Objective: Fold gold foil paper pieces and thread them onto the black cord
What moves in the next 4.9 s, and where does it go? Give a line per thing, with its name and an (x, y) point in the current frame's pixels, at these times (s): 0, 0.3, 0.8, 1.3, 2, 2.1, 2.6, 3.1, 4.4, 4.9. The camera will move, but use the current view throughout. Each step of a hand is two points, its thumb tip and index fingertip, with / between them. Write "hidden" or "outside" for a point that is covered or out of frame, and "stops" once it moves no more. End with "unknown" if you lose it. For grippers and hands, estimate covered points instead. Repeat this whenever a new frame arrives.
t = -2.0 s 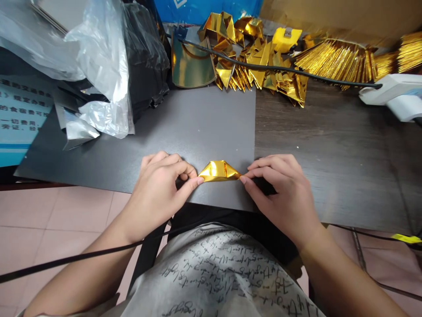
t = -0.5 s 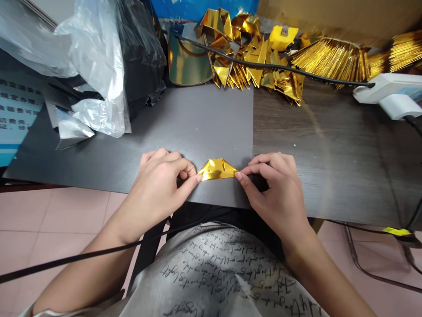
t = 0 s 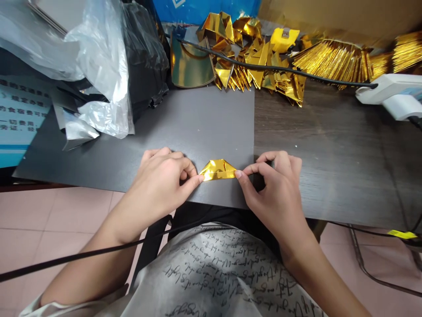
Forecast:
folded gold foil piece: (218, 170) (218, 169) (220, 170) (214, 170) (221, 203) (229, 192) (267, 75) (259, 70) (259, 75) (261, 70)
left hand: (202, 176)/(191, 181) (200, 177)/(182, 177) (204, 177)/(184, 153) (196, 176)/(184, 157) (197, 207)/(210, 204) (201, 193)/(219, 191) (263, 70)/(257, 77) (256, 81)/(266, 77) (259, 84)/(266, 79) (262, 80)/(263, 67)
right hand: (239, 171)/(242, 175) (240, 170)/(245, 175) (254, 171)/(256, 173) (219, 204)/(222, 174) (245, 210)/(233, 209) (257, 195)/(244, 194) (283, 70)/(274, 75) (275, 73)/(266, 63) (265, 74)/(262, 73) (266, 71)/(262, 70)

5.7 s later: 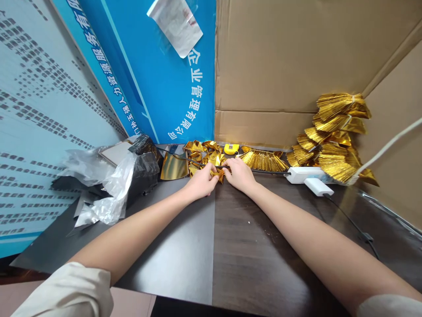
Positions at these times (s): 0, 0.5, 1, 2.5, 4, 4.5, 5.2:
left hand: (218, 178)/(217, 175) (218, 179)/(215, 175) (219, 175)/(215, 175) (214, 156)/(215, 155) (231, 168)/(232, 159) (234, 173)/(235, 163) (234, 174)/(237, 166)
right hand: (224, 168)/(223, 168) (225, 168)/(223, 167) (224, 169)/(222, 169) (215, 175)/(221, 160) (241, 193)/(241, 167) (234, 189)/(239, 166) (236, 185)/(240, 170)

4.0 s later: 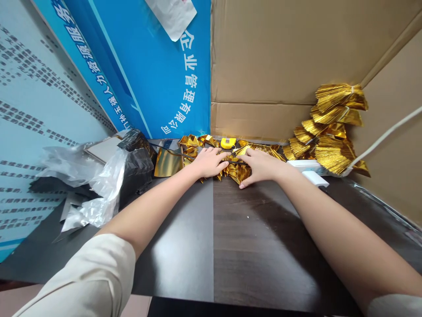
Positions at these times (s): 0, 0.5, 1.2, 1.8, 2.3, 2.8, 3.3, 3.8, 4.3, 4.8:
gold foil sheet with white back: (169, 163) (169, 163) (169, 163) (169, 163) (169, 163) (169, 163) (164, 163) (166, 168) (144, 171) (186, 195)
left hand: (229, 163)/(230, 154) (232, 168)/(233, 158) (232, 169)/(235, 161) (230, 170)/(235, 163) (222, 152)/(225, 147) (183, 177)/(182, 165) (177, 171)/(176, 175) (175, 168)/(174, 170) (163, 165)/(164, 164) (185, 178)/(186, 168)
right hand: (239, 189)/(238, 162) (232, 184)/(236, 161) (234, 180)/(238, 164) (234, 181)/(233, 164) (233, 175)/(238, 162) (233, 178)/(236, 166) (231, 159)/(230, 162) (221, 176)/(220, 175) (213, 178)/(210, 161) (219, 183)/(222, 181)

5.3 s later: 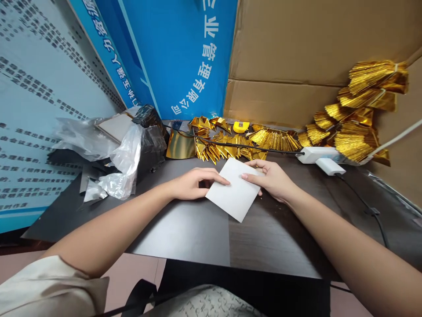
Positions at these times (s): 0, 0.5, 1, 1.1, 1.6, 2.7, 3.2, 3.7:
gold foil sheet with white back: (235, 188) (237, 158) (237, 164) (234, 168) (230, 182) (224, 192) (225, 196) (226, 200)
left hand: (216, 190)/(228, 186) (218, 172)/(221, 169) (225, 182)/(223, 171) (224, 180)/(217, 166) (229, 185)/(224, 171) (227, 183)/(226, 179) (227, 184)/(228, 178) (228, 185)/(230, 177)
right hand: (238, 176)/(240, 169) (274, 178)/(243, 157) (241, 175)/(240, 171) (238, 176)/(243, 174) (237, 175)/(243, 158) (231, 182)/(228, 174) stops

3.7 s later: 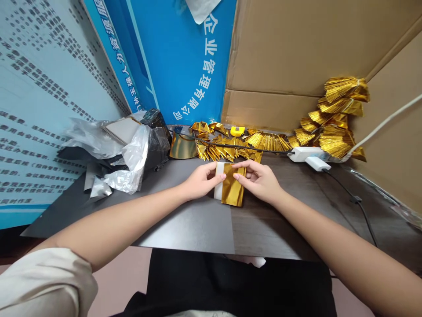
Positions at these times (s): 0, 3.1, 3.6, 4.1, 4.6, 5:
gold foil sheet with white back: (231, 183) (223, 174) (224, 176) (220, 177) stops
left hand: (230, 177)/(230, 172) (224, 166)/(222, 164) (222, 166)/(221, 166) (217, 162)/(213, 171) stops

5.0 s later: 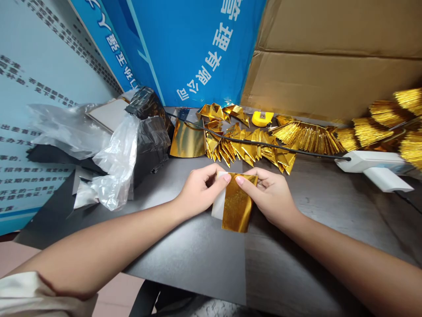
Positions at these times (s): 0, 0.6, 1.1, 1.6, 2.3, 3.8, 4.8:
gold foil sheet with white back: (235, 202) (234, 202) (231, 201) (232, 200) (228, 186) (227, 187) (224, 185)
left hand: (232, 177)/(224, 186) (232, 175)/(225, 185) (230, 174)/(223, 183) (229, 172)/(221, 182) (226, 163)/(216, 171) (231, 170)/(218, 173) (229, 168)/(216, 173)
right hand: (234, 180)/(236, 183) (233, 180)/(237, 184) (238, 174)/(241, 186) (248, 169)/(257, 193) (230, 185)/(248, 195) (237, 180)/(245, 195) (233, 181)/(240, 190)

